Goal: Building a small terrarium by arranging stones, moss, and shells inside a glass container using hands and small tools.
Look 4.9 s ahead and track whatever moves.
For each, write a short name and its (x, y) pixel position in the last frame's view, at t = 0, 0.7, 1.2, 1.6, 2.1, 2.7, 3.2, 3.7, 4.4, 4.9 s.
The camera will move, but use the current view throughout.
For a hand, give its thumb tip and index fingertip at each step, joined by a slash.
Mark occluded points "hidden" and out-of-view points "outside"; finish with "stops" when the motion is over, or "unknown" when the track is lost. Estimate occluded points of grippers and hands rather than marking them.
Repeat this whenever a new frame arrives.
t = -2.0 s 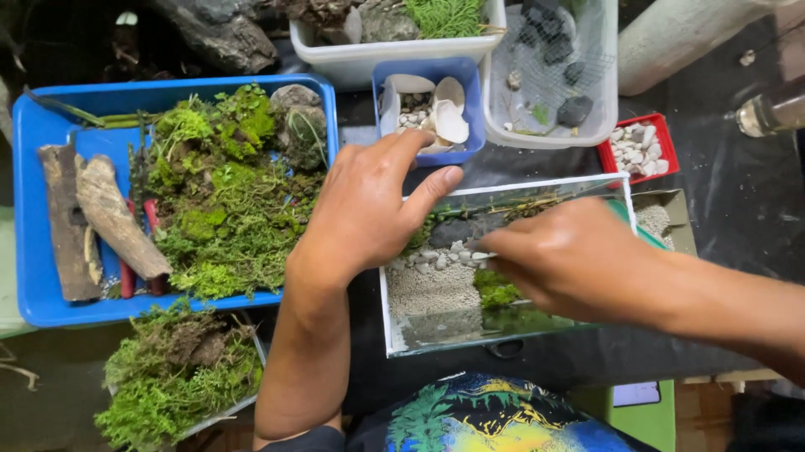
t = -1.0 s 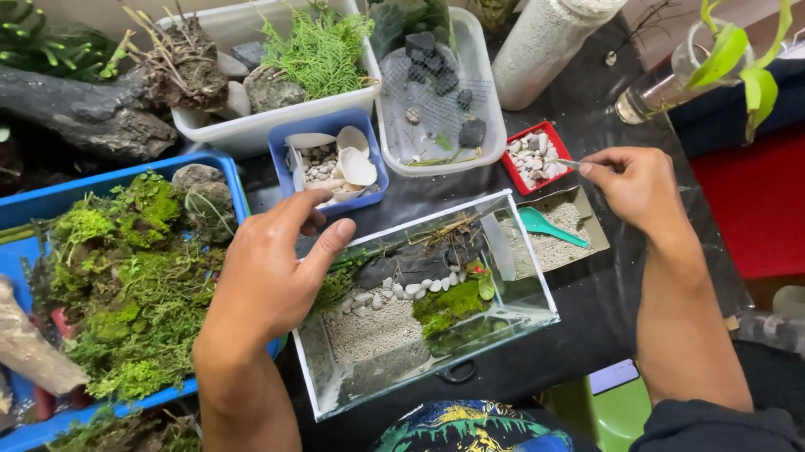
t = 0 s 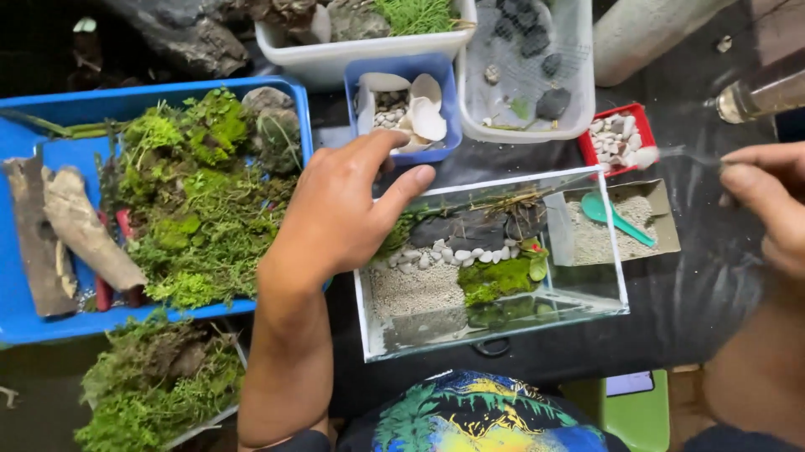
curved metal tweezers: (698, 157) (454, 241) (454, 239) (530, 220) (672, 149) (672, 142) (671, 151) (675, 150) (688, 151) (702, 155)
small white pebble: hidden hidden hidden hidden hidden hidden hidden hidden (636, 146) (650, 158)
right hand: (724, 171)/(721, 159) (500, 246)/(493, 248) (506, 246)/(496, 249) (558, 233)/(555, 212) (687, 156)/(681, 151) (653, 142)/(648, 140) (668, 152)/(666, 146) (683, 152)/(679, 149) (694, 158)/(695, 149) (738, 176)/(724, 165)

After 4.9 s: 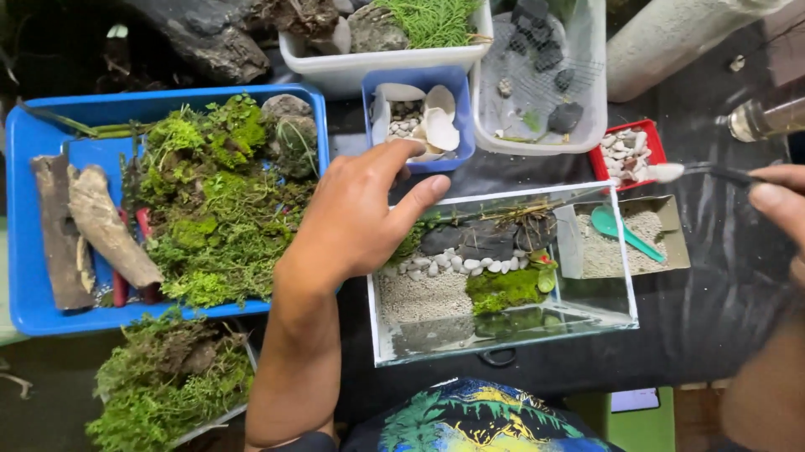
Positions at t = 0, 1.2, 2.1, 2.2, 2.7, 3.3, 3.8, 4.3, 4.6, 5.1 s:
curved metal tweezers: (717, 171) (446, 264) (441, 282) (440, 281) hidden hidden hidden hidden hidden hidden
left hand: (440, 182)/(424, 150) (439, 183)/(416, 170) (440, 184)/(418, 170) (440, 183)/(419, 167) (440, 183)/(418, 169) (440, 183)/(418, 171) (440, 183)/(418, 168) (440, 183)/(421, 165) stops
right hand: (753, 193)/(739, 180) (483, 256)/(483, 266) (482, 276)/(482, 281) (484, 275)/(481, 281) (471, 274)/(470, 278) (465, 274)/(462, 274) (462, 278)/(466, 283) (471, 276)/(472, 283) stops

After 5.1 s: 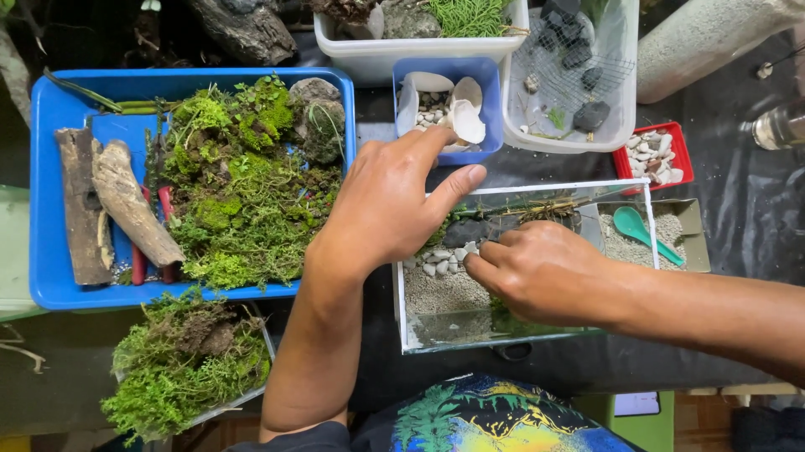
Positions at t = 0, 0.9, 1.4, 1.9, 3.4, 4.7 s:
right hand: (495, 269)/(496, 275) (494, 280)/(488, 284) (495, 273)/(477, 275) (493, 265)/(483, 263) (493, 255)/(487, 258) (702, 213)/(701, 186)

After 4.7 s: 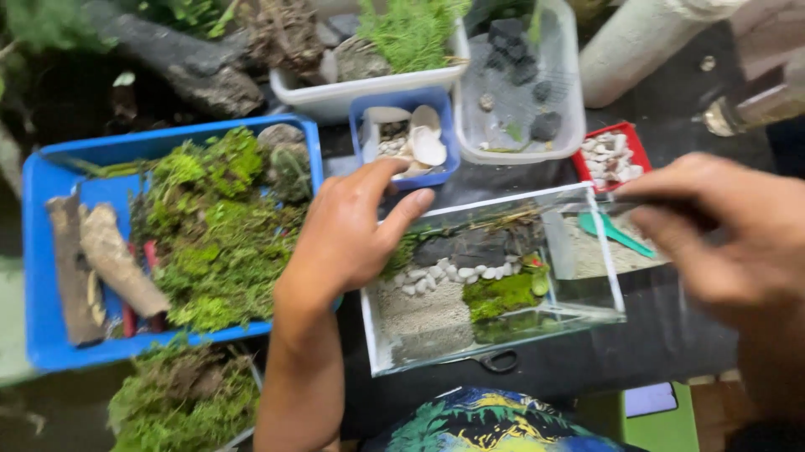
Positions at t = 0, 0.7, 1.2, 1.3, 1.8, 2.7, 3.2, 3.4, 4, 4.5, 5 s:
curved metal tweezers: (642, 201) (663, 163) (640, 161) (639, 161) (660, 161) (541, 242) (410, 282) (408, 280) (414, 294) stops
small white pebble: hidden hidden hidden hidden (611, 153) (497, 243) hidden hidden hidden hidden hidden
right hand: (633, 212)/(628, 187) (665, 168)/(664, 159) (646, 166)/(642, 156) (645, 162)/(643, 155) (659, 162)/(656, 157) (579, 258)/(566, 238) (425, 289)/(430, 285) (423, 288)/(435, 281) (445, 292)/(447, 294) (442, 292)/(443, 293) (444, 291)/(442, 298)

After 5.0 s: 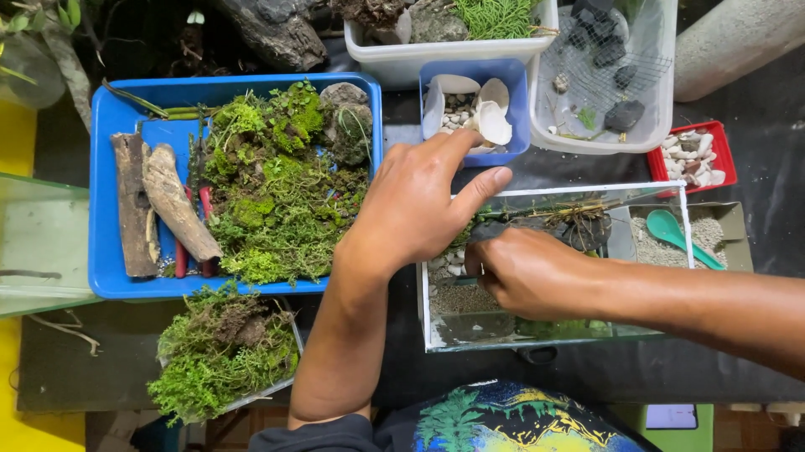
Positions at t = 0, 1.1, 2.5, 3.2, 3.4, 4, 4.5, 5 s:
curved metal tweezers: (467, 275) (471, 274) (796, 198) (766, 195) (763, 199) (776, 229) (731, 210) (731, 207)
right hand: (494, 276)/(491, 283) (518, 278)/(510, 280) outside (775, 224)/(778, 213) (771, 222)/(775, 209) (783, 253)/(798, 238) (736, 227)/(749, 215) (739, 226)/(749, 212)

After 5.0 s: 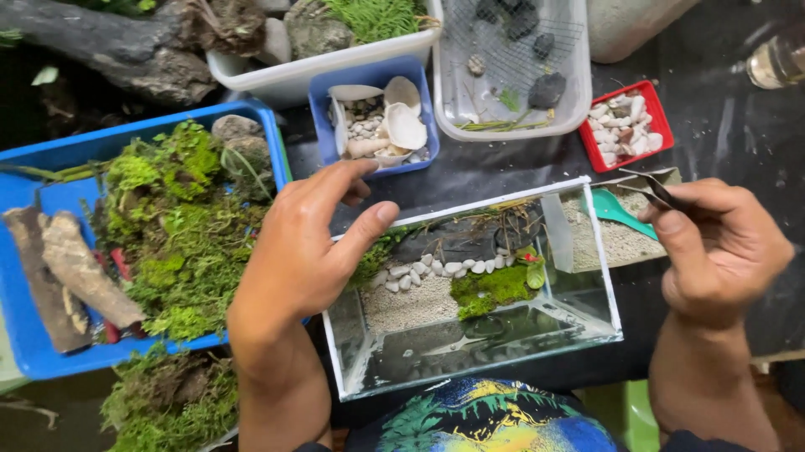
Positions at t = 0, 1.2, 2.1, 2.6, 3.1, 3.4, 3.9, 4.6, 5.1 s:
curved metal tweezers: (654, 188) (484, 262) (513, 259) (572, 182) (582, 180) (574, 200) hidden hidden hidden
left hand: (390, 209)/(380, 171) (302, 261)/(303, 186) (321, 285)/(332, 222) (356, 20)/outside (339, 15)/outside (336, 1)/outside (365, 263)/(369, 265) (474, 422)/(411, 303) (479, 409)/(412, 303)
right hand: (662, 209)/(674, 190) (515, 275)/(508, 253) (541, 272)/(538, 251) (610, 202)/(613, 180) (618, 200)/(625, 178) (594, 220)/(595, 199) (462, 257)/(450, 244) (409, 266)/(427, 251) (417, 266)/(428, 248)

